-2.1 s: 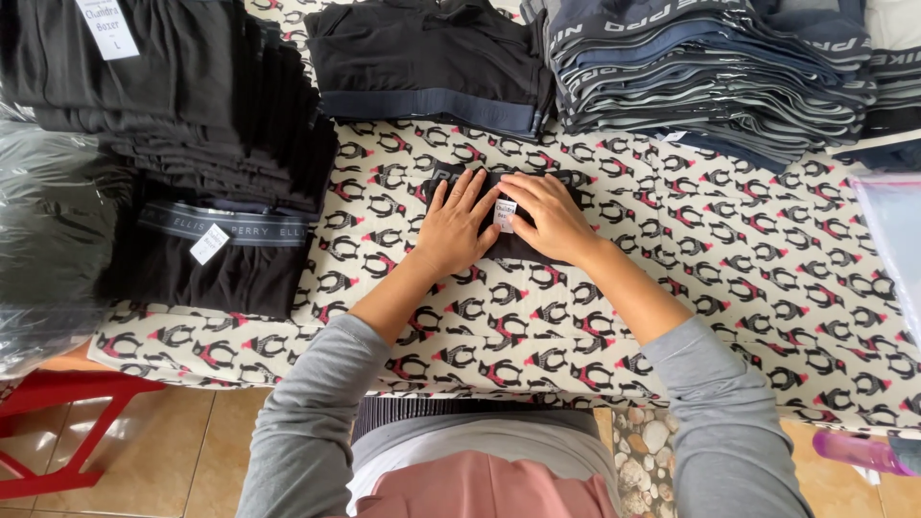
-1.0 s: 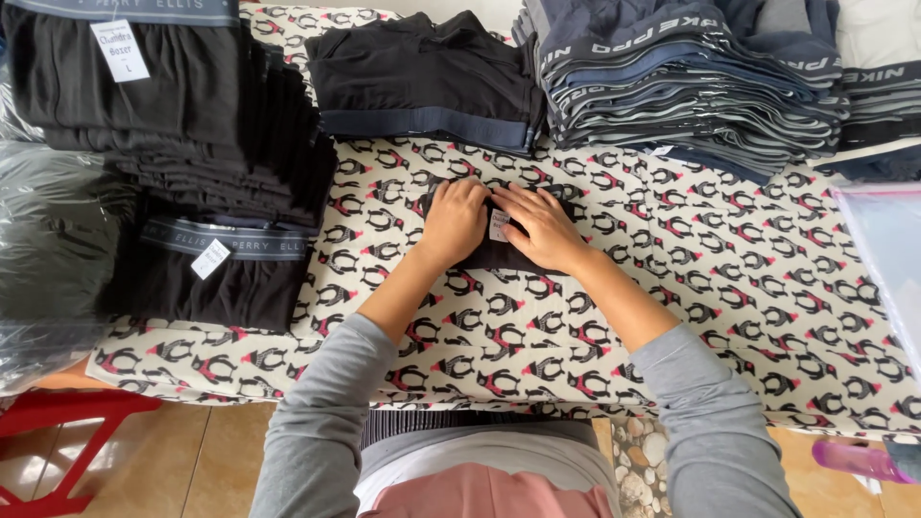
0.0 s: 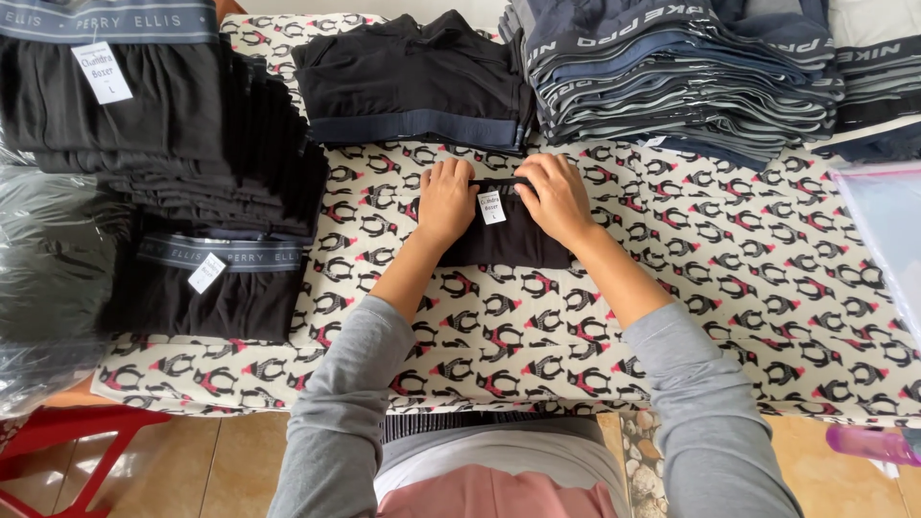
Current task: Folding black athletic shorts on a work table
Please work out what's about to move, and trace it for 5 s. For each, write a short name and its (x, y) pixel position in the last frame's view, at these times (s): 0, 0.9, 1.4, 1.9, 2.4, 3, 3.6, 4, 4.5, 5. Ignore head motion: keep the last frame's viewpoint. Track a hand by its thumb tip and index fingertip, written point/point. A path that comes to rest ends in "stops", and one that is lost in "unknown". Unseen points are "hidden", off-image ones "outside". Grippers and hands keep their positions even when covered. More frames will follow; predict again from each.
black Nike Pro shorts with white tag: (494, 223) (490, 222) (491, 222) (491, 221) (492, 221) (491, 222) (489, 225) (487, 222) (491, 222) (433, 227)
left hand: (478, 190)/(469, 179) (456, 271)/(450, 237) (454, 264)/(441, 247) (479, 226)/(469, 187) (436, 198)/(436, 191) (432, 196)/(410, 199) (476, 233)/(466, 193) (433, 200)/(400, 178) (430, 201)/(413, 193) (355, 196)/(342, 182)
right hand: (517, 186)/(518, 174) (513, 269)/(515, 233) (529, 262)/(524, 247) (524, 214)/(524, 183) (544, 212)/(542, 188) (541, 205)/(562, 196) (496, 234)/(511, 195) (550, 208)/(562, 181) (544, 208)/(558, 201) (508, 213)/(510, 195)

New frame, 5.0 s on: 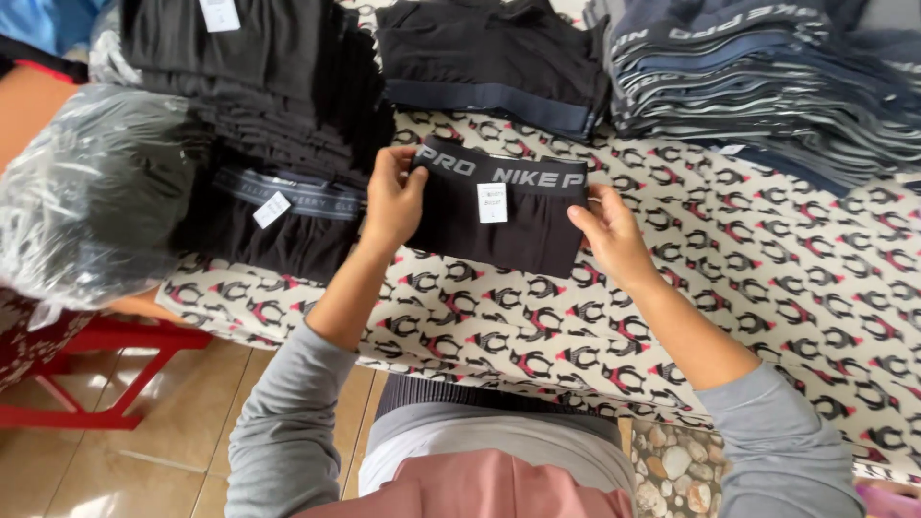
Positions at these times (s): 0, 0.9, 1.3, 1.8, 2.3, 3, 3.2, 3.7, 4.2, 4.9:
black Nike Pro shorts with white tag: (494, 209) (261, 215) stops
black shorts with plain navy waistband: (491, 63) (491, 63) (491, 63) (491, 63) (491, 63) (491, 63) (484, 57) (489, 82) (527, 181) (519, 232)
left hand: (421, 168)/(411, 152) (198, 169)/(192, 153) (287, 179)/(264, 159) (317, 165)/(298, 154) (469, 155)/(463, 122) (467, 142)/(450, 109) (469, 140)/(451, 109) (450, 140)/(451, 118) (459, 222)/(458, 227) (553, 329)/(579, 292)
right hand: (571, 207)/(575, 189) (326, 226)/(316, 188) (309, 247)/(298, 214) (412, 219)/(409, 204) (566, 147)/(563, 115) (566, 118)/(565, 113) (571, 125)/(563, 117) (585, 173)/(574, 174) (643, 268)/(625, 263) (622, 188)/(632, 180)

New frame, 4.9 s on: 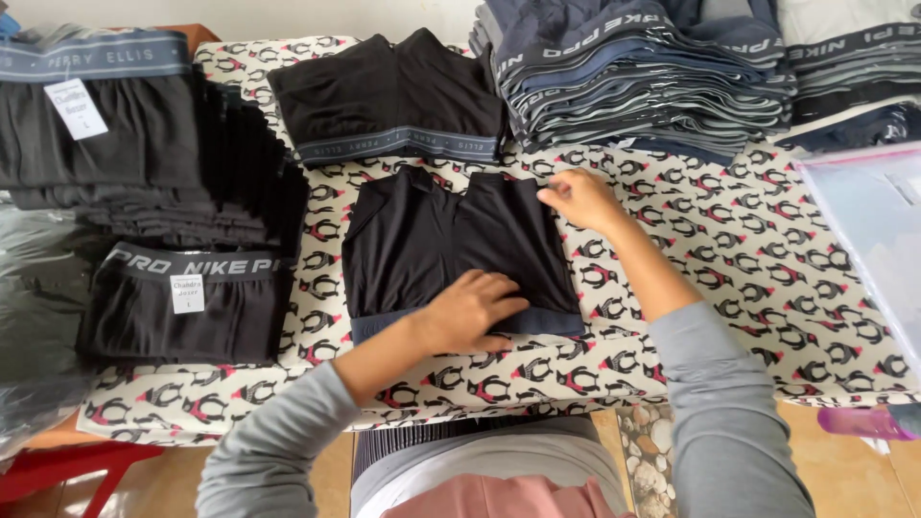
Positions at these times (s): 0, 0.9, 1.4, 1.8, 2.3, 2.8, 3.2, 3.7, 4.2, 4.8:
left hand: (507, 345)/(522, 303) (504, 283)/(515, 272) (379, 198)/(359, 182) (433, 181)/(427, 173) (444, 217)/(438, 196) (435, 224)/(425, 197) (464, 331)/(458, 297) (465, 332)/(473, 297) (470, 330)/(493, 304) (518, 332)/(540, 306)
right hand: (542, 194)/(550, 184) (480, 212)/(479, 210) (465, 235)/(464, 224) (468, 235)/(467, 223) (505, 201)/(495, 190) (516, 195)/(511, 174) (490, 267)/(492, 264) (502, 328)/(500, 303) (529, 314)/(520, 257) (501, 234)/(487, 206)

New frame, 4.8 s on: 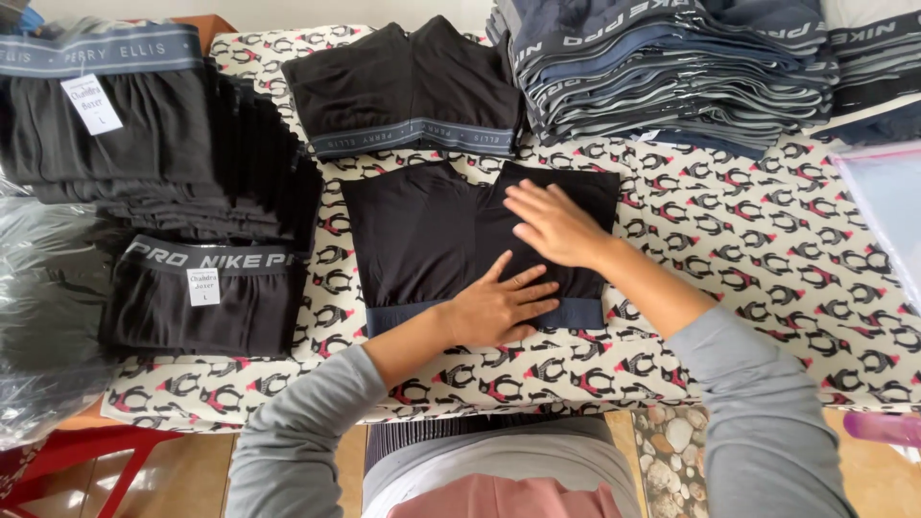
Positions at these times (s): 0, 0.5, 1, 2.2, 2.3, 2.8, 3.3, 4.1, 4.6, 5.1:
black shorts with plain navy waistband: (481, 249) (477, 250) (477, 253) (483, 243) (483, 242) (484, 247) (481, 246) (460, 248) (449, 247) (449, 247)
left hand: (532, 330)/(556, 303) (532, 329)/(558, 309) (533, 333)/(556, 309) (386, 166)/(378, 168) (379, 164)/(374, 169) (486, 225)/(482, 217) (558, 329)/(567, 309) (557, 311)/(553, 308) (522, 332)/(505, 308) (521, 324)/(534, 310)
right hand: (516, 229)/(502, 200) (480, 209)/(475, 177) (422, 251)/(407, 216) (492, 314)/(473, 280) (492, 315)/(472, 280) (510, 272)/(496, 260) (587, 192)/(581, 172) (545, 147)/(553, 138) (507, 156)/(506, 152) (536, 174)/(546, 170)

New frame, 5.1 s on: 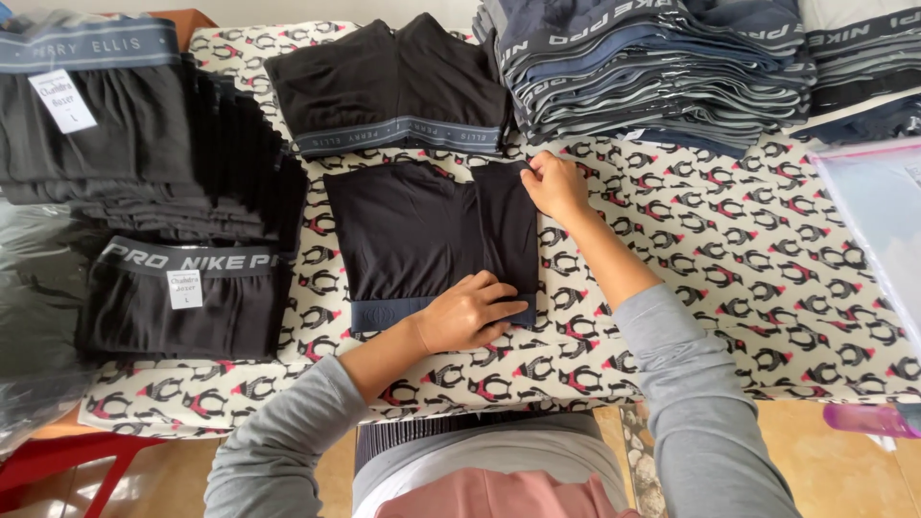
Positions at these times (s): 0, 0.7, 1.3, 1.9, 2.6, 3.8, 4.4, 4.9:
black shorts with plain navy waistband: (437, 246) (436, 245) (436, 246) (440, 245) (463, 246) (476, 246) stops
left hand: (510, 322)/(522, 308) (514, 327)/(513, 311) (514, 327)/(504, 315) (353, 229)/(343, 224) (440, 215)/(450, 205) (450, 197)/(462, 170) (470, 299)/(465, 289) (480, 301)/(465, 290)
right hand: (523, 172)/(533, 168) (481, 237)/(476, 202) (461, 240)/(474, 198) (452, 291)/(450, 251) (451, 291)/(450, 254) (470, 311)/(471, 315) (504, 311)/(488, 314) (493, 303)/(493, 300)

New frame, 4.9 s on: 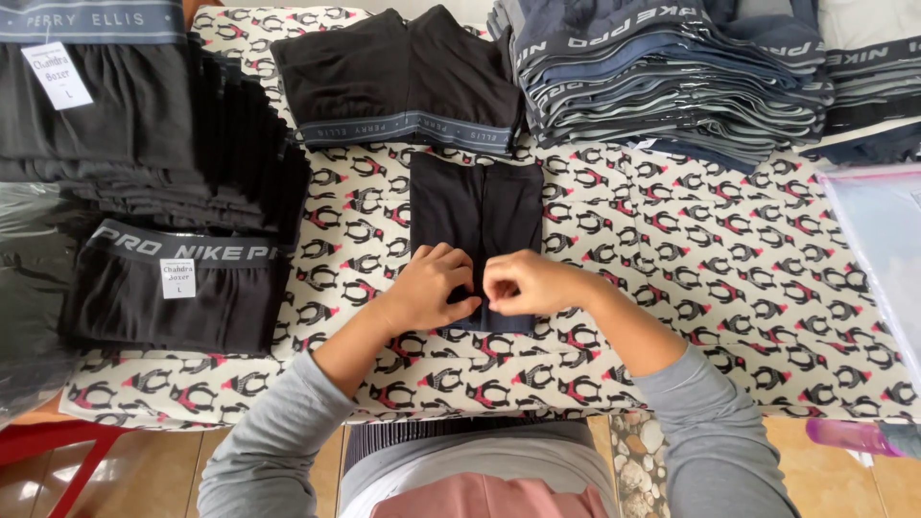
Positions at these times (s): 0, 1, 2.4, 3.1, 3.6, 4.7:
left hand: (480, 303)/(465, 292) (495, 339)/(510, 310) (470, 340)/(491, 301) (463, 332)/(466, 302) (454, 324)/(461, 303) (455, 341)/(465, 314)
right hand: (493, 307)/(493, 303) (472, 209)/(460, 186) (502, 288)/(491, 263) (494, 342)/(500, 314) (521, 333)/(512, 315) (530, 360)/(514, 320)

